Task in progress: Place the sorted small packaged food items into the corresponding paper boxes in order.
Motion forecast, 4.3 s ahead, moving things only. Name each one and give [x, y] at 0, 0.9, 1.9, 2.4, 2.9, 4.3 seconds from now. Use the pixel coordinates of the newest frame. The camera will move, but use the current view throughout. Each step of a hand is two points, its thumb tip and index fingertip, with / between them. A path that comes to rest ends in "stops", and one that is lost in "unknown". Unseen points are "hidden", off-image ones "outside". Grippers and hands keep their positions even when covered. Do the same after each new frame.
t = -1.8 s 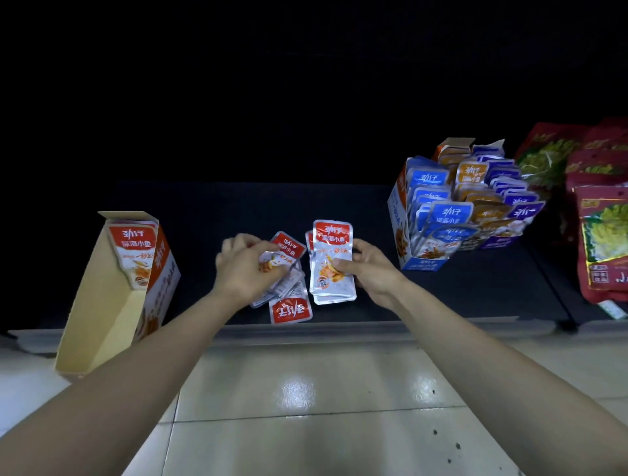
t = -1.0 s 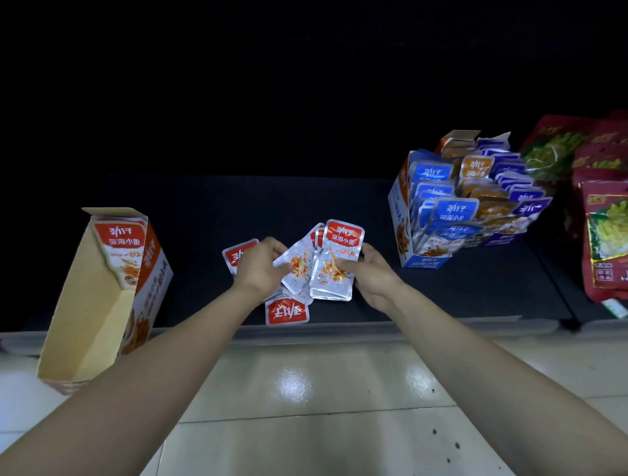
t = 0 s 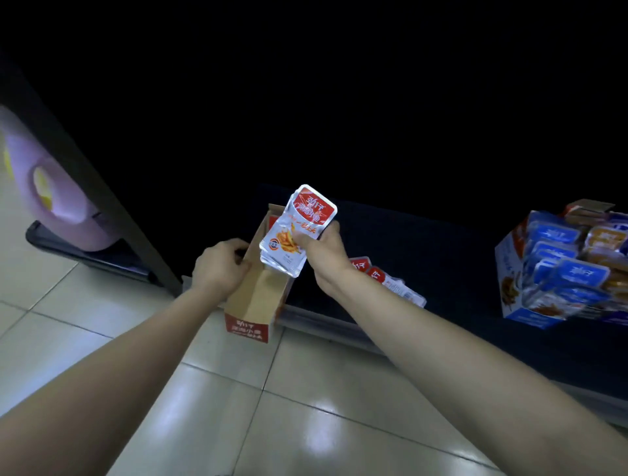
red and white cardboard snack box: [260, 280] [273, 276] [310, 246] stops
stack of red and white snack packets: [297, 231] [286, 253] [318, 224] [317, 225] [316, 225] [314, 235]
left hand: [251, 256]/[250, 248] [261, 251]/[256, 245] [298, 222]/[299, 211] [300, 228]/[298, 219] [298, 227]/[296, 219] [298, 231]/[296, 211]
right hand: [294, 235]/[307, 227] [290, 243]/[309, 222] [322, 240]/[342, 212] [319, 222]/[336, 194] [319, 223]/[334, 191] [311, 228]/[332, 201]

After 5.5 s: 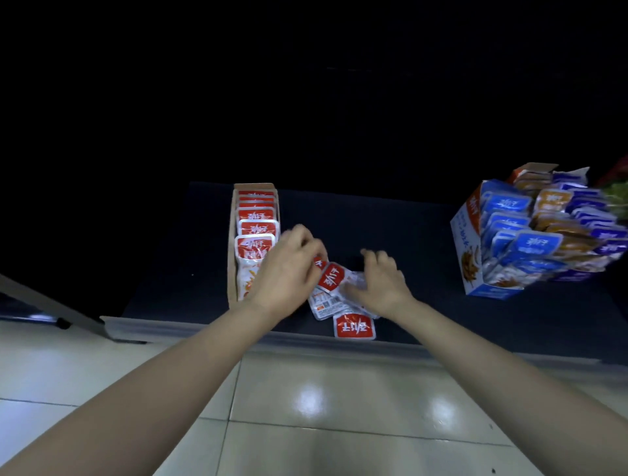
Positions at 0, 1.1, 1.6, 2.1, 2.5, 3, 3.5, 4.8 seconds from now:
red and white snack packet: [343, 284] [421, 267] [427, 263] [437, 261] [398, 279] [374, 274] [351, 276] [376, 270]
red and white snack packet: [323, 296] [380, 280] [378, 289] [363, 263] [380, 270] [360, 265] [342, 268] [363, 253]
red and white snack packet: [354, 322] [354, 322] [354, 322] [354, 322] [354, 322] [354, 322] [385, 293] [387, 273]
left hand: [313, 261]/[320, 254] [365, 266]/[370, 266] [384, 282]/[390, 266] [362, 258]/[348, 239] [376, 240]/[379, 247] [364, 265]/[360, 249] [344, 261]/[339, 249] [380, 270]/[375, 243]
right hand: [341, 285]/[362, 247] [412, 271]/[410, 269] [416, 269]/[415, 265] [422, 265]/[433, 265] [379, 294]/[394, 279] [385, 276]/[388, 263] [373, 298]/[408, 277] [394, 265]/[385, 262]

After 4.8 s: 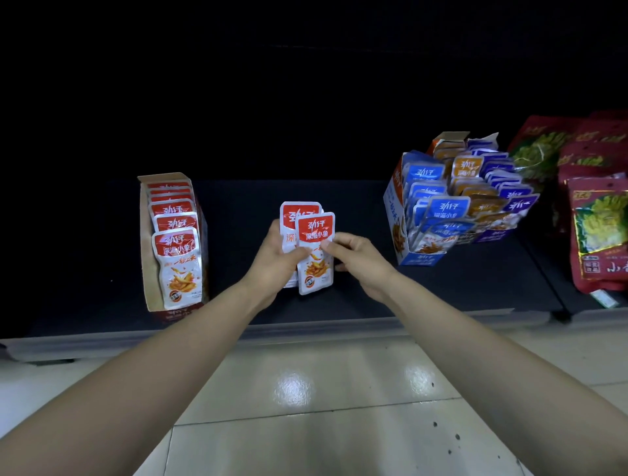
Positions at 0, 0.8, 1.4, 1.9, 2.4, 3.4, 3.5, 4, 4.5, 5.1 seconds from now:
red and white cardboard snack box: [173, 247] [174, 256] [177, 250] [183, 249] [187, 248] [180, 244] [180, 244] [180, 245] [179, 227] [177, 226]
red and white snack packet: [293, 236] [162, 191] hidden hidden hidden hidden hidden hidden hidden hidden
red and white snack packet: [315, 253] [151, 245] [154, 274] [166, 275] [169, 274] [158, 259] [161, 259] [158, 263] [159, 249] [154, 246]
left hand: [308, 251]/[302, 224] [150, 275]/[133, 243] [166, 270]/[136, 227] [171, 274]/[151, 225] [177, 277]/[161, 238] [175, 263]/[153, 210] [174, 257]/[161, 216] [164, 266]/[158, 225] [173, 257]/[158, 206] [173, 247]/[160, 199]
right hand: [321, 244]/[314, 243] [163, 245]/[178, 226] [178, 270]/[193, 235] [184, 275]/[194, 221] [183, 272]/[194, 223] [184, 255]/[185, 210] [184, 259]/[184, 212] [167, 261]/[179, 222] [177, 246]/[180, 212] [167, 245]/[172, 213]

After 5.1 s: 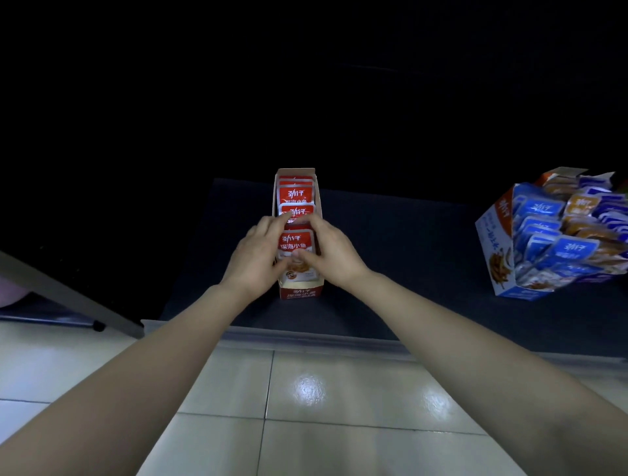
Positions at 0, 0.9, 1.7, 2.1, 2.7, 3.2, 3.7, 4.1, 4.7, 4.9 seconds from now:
red and white snack packet: [297, 255] [300, 248] [298, 249] [296, 234] [297, 246] stops
left hand: [295, 254]/[289, 209] [294, 246]/[290, 213] [292, 248]/[286, 216] [287, 228]/[280, 191] [284, 233]/[281, 187] [287, 239]/[274, 193] [287, 238]/[276, 192] [286, 247]/[269, 202] [285, 248]/[267, 195] [276, 247]/[267, 205]
right hand: [291, 252]/[297, 222] [294, 248]/[300, 210] [303, 213]/[299, 207] [305, 190]/[299, 181] [302, 232]/[313, 182] [299, 223]/[304, 179] [306, 236]/[318, 185] [294, 244]/[303, 198] [288, 249]/[301, 197] [289, 257]/[302, 201]

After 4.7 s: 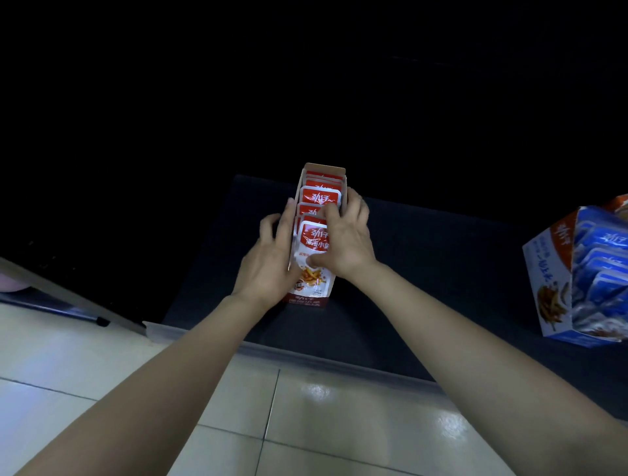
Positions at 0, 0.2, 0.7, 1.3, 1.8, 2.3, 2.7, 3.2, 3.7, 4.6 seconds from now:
red and white cardboard snack box: [317, 236] [318, 237] [311, 237] [313, 236] [304, 236] [304, 237] [304, 237] [301, 235] [305, 232] [304, 226]
red and white snack packet: [313, 258] [312, 259] [305, 252] [306, 254] [296, 249] [298, 252] [297, 251] [299, 234] [302, 230] [300, 238]
left hand: [303, 258]/[288, 198] [292, 256]/[287, 209] [291, 258]/[286, 212] [294, 256]/[284, 211] [285, 257]/[271, 209] [290, 256]/[274, 203] [289, 257]/[272, 202] [280, 260]/[274, 200] [297, 251]/[276, 195] [296, 246]/[272, 191]
right hand: [306, 258]/[325, 203] [306, 267]/[326, 207] [299, 260]/[320, 202] [308, 254]/[318, 217] [298, 250]/[308, 192] [296, 253]/[318, 197] [302, 257]/[313, 212] [299, 237]/[314, 178] [300, 235]/[309, 180] [298, 241]/[312, 180]

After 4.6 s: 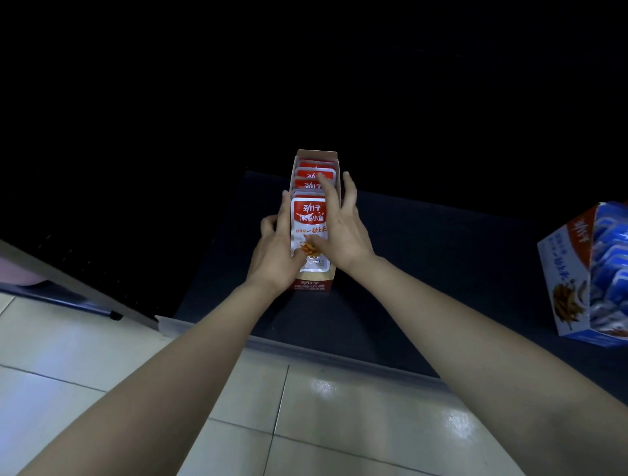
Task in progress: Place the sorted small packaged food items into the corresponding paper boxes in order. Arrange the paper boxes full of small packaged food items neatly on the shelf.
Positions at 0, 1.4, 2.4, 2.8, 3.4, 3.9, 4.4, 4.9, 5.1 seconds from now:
red and white cardboard snack box: [314, 222] [285, 203] [235, 172] [238, 180] stops
blue box of snack packets: [589, 275] [589, 275] [589, 275] [589, 275] [589, 275] [582, 279] [447, 244] [399, 238] [397, 237]
red and white snack packet: [310, 234] [280, 218] [233, 189] [236, 194] stops
left hand: [305, 243]/[281, 186] [262, 247]/[249, 209] [243, 230]/[235, 206] [435, 236]/[446, 223] [610, 284]/[606, 250] [591, 269]/[595, 257] [443, 234]/[446, 229] [390, 233]/[405, 220] [390, 235]/[405, 224]
right hand: [308, 238]/[322, 175] [284, 242]/[302, 195] [271, 219]/[271, 196] [482, 250]/[459, 236] outside outside [478, 240]/[490, 218] [437, 258]/[446, 230] [416, 276]/[427, 263]

